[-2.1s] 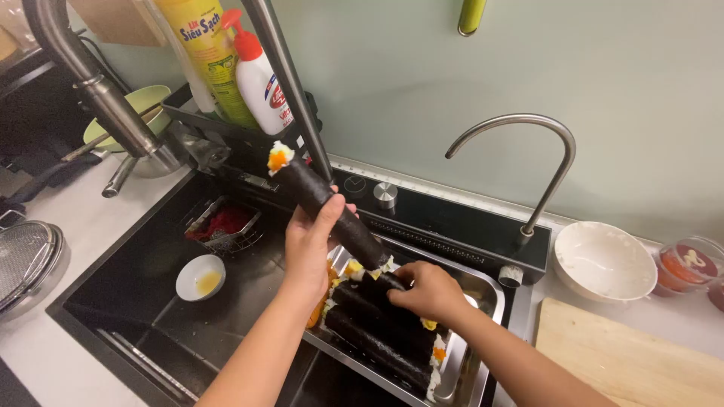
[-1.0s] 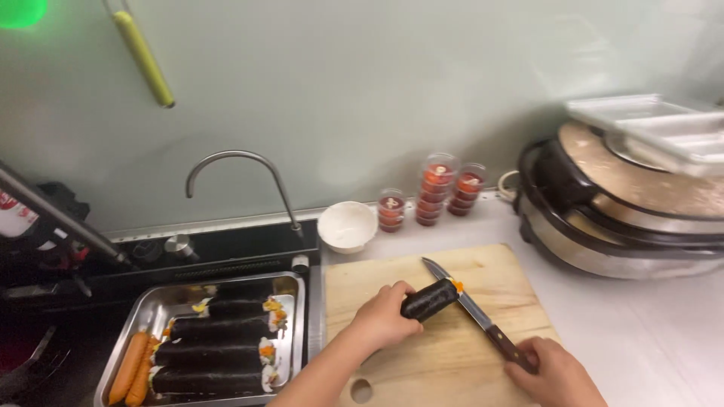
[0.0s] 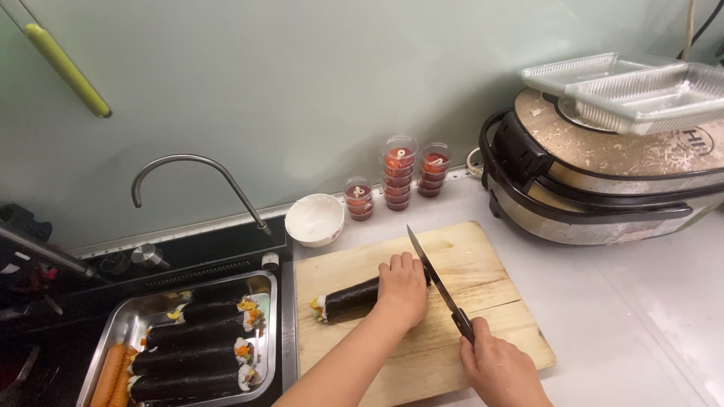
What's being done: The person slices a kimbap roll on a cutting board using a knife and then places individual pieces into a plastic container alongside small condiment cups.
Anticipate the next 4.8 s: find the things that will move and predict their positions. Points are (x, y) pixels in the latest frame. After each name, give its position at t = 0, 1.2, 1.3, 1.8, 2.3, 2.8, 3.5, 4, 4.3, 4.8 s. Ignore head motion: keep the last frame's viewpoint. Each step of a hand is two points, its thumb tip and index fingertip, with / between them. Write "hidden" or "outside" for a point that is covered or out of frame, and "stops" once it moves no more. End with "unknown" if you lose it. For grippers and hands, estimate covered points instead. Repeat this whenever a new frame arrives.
seaweed-wrapped kimbap roll: (373, 293) (374, 299) (373, 295) (378, 292) (365, 311) (376, 295) (365, 293) stops
kitchen knife with dark handle: (447, 298) (445, 305) (438, 296) (455, 317) (469, 285) (477, 281) (436, 305) (426, 292) (432, 305) (439, 319)
left hand: (423, 291)/(411, 267) (425, 287)/(409, 266) (420, 281)/(410, 265) (407, 301)/(388, 271) (360, 286)/(377, 253) (368, 311)/(381, 287) (414, 292)/(401, 269) (406, 287)/(403, 269) stops
right hand: (465, 342)/(479, 340) (458, 343)/(473, 339) (453, 332)/(467, 327) (469, 357)/(487, 352) (480, 318)/(488, 334) (482, 318)/(486, 330) (449, 347)/(464, 343) (434, 326)/(449, 328) (442, 344)/(456, 341) (453, 362)/(470, 362)

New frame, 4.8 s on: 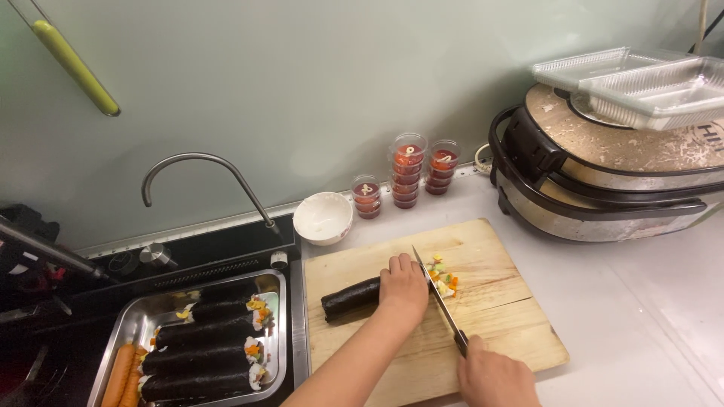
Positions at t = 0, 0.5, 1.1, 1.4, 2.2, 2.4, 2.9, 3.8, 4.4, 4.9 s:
seaweed-wrapped kimbap roll: (374, 291) (356, 290) stops
kitchen knife with dark handle: (448, 315) (448, 292) (479, 288) (491, 293) (483, 312) (481, 315) (404, 236) (364, 222) (372, 229) (437, 244)
kimbap end trimmings of rice and vegetables: (445, 279) (445, 279) (445, 279) (442, 281) (445, 285) (443, 281) (358, 202) (323, 226) stops
left hand: (414, 284)/(409, 267) (405, 301)/(394, 263) (422, 254)/(413, 258) (424, 268)/(422, 268) (449, 297)/(431, 274) (449, 294)/(428, 272) (370, 217)/(353, 205) (310, 226)/(308, 226) (305, 226)/(304, 234) (319, 249)/(320, 248)
right hand: (462, 359)/(480, 358) (465, 332)/(480, 334) (499, 326)/(508, 326) (511, 324)/(516, 311) (514, 342)/(508, 328) (509, 344)/(505, 334) (426, 255)/(423, 248) (392, 235)/(384, 220) (397, 247)/(391, 233) (459, 267)/(458, 251)

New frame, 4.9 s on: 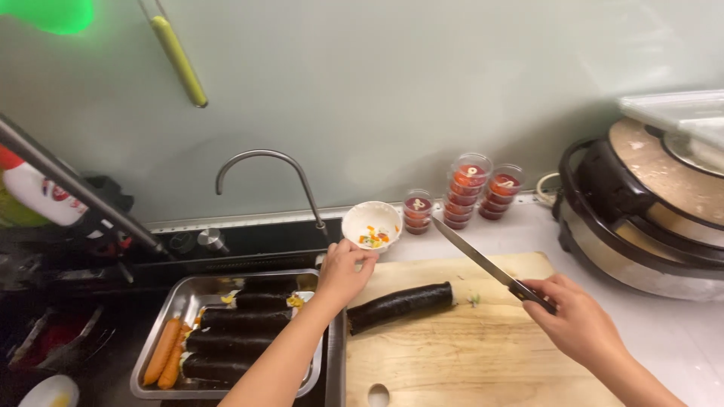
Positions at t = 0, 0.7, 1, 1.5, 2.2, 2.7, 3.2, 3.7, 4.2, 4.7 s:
kitchen knife with dark handle: (499, 275) (533, 299) (547, 324) (545, 341) (546, 341) (510, 295) (441, 239) (501, 263) (523, 304) (536, 298)
left hand: (376, 260)/(375, 259) (444, 301)/(433, 269) (456, 300)/(444, 264) (483, 312)/(468, 301) (484, 311)/(471, 301) (443, 256)/(433, 249) (372, 217)/(365, 222) (383, 229)/(375, 232) (375, 240)/(364, 225) (402, 268)/(391, 247)
right hand: (523, 303)/(522, 285) (575, 315)/(564, 298) (589, 344)/(579, 328) (578, 364)/(573, 356) (580, 363)/(572, 354) (540, 311)/(533, 306) (470, 255)/(464, 239) (524, 291)/(525, 272) (547, 338)/(550, 324) (554, 332)/(553, 319)

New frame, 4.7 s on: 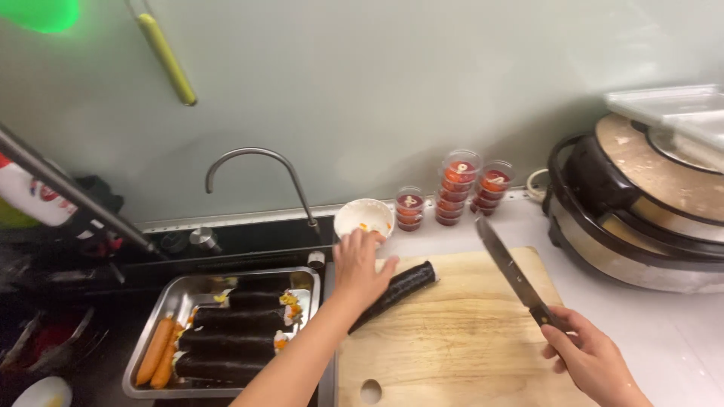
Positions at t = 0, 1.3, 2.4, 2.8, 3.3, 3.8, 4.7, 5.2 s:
seaweed-wrapped kimbap roll: (391, 292) (430, 297) (430, 298) (428, 299) stops
kitchen knife with dark handle: (526, 294) (502, 322) (492, 318) (495, 327) (509, 364) (501, 324) (488, 331) (485, 329)
left hand: (393, 265)/(382, 245) (464, 303)/(460, 278) (468, 299)/(462, 279) (467, 299)/(462, 281) (467, 298)/(460, 277) (457, 305)/(453, 278) (460, 301)/(454, 280) (460, 298)/(453, 279)
right hand: (543, 328)/(543, 314) (510, 356)/(526, 358) (495, 346)/(512, 351) (498, 356)/(518, 365) (516, 397)/(539, 406) (503, 352)/(525, 363) (487, 358)/(509, 368) (485, 352)/(505, 363)

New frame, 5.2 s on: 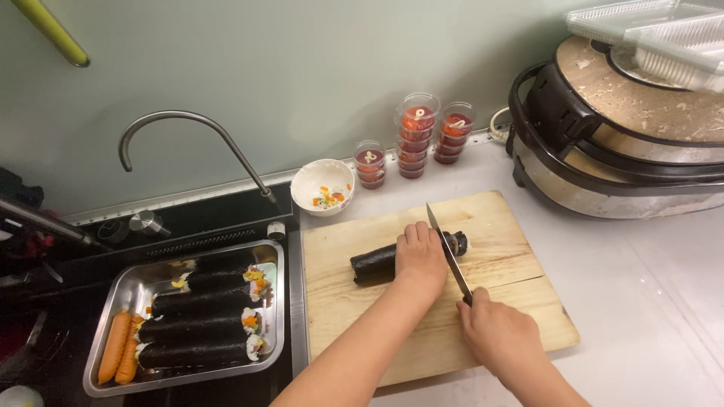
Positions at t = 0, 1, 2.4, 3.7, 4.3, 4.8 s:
kitchen knife with dark handle: (459, 279) (462, 275) (451, 276) (466, 264) (447, 279) (439, 267)
left hand: (434, 252)/(425, 234) (424, 263)/(418, 237) (426, 258)/(420, 237) (420, 275)/(406, 239) (422, 263)/(405, 238) (421, 263)/(404, 238)
right hand: (461, 301)/(481, 309) (465, 304)/(487, 310) (452, 300)/(470, 309) (465, 288)/(478, 308) (450, 307)/(472, 311) (441, 292)/(460, 296)

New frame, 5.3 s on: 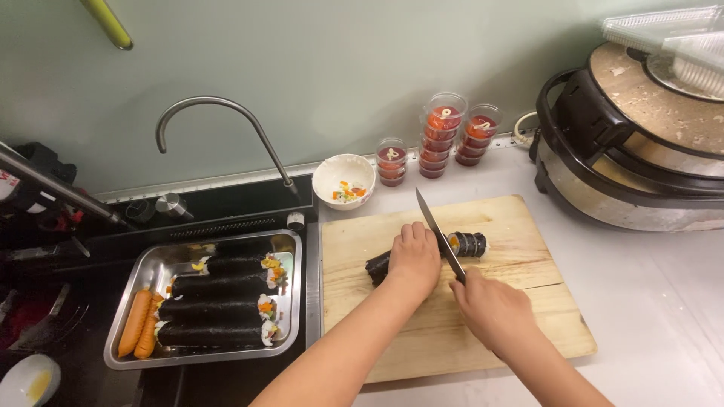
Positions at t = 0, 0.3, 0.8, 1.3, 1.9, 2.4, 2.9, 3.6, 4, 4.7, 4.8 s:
kitchen knife with dark handle: (452, 261) (449, 259) (444, 254) (460, 288) (460, 273) (446, 263) (443, 265) (440, 264) (435, 258) (455, 289) (465, 305)
left hand: (429, 256)/(422, 235) (430, 257)/(422, 236) (429, 254)/(422, 234) (431, 272)/(417, 233) (436, 262)/(416, 230) (430, 260)/(414, 237) (427, 257)/(413, 237) (421, 255)/(412, 236) (420, 255)/(412, 233) (417, 273)/(408, 238) (419, 271)/(406, 235)
right hand: (455, 282)/(473, 291) (450, 278)/(468, 288) (450, 278)/(467, 287) (462, 311)/(485, 317) (464, 302)/(485, 308) (449, 285)/(469, 292) (446, 290)/(466, 295) (444, 289)/(464, 294) (439, 278)/(457, 285) (461, 316)/(483, 320) (474, 331)/(494, 334)

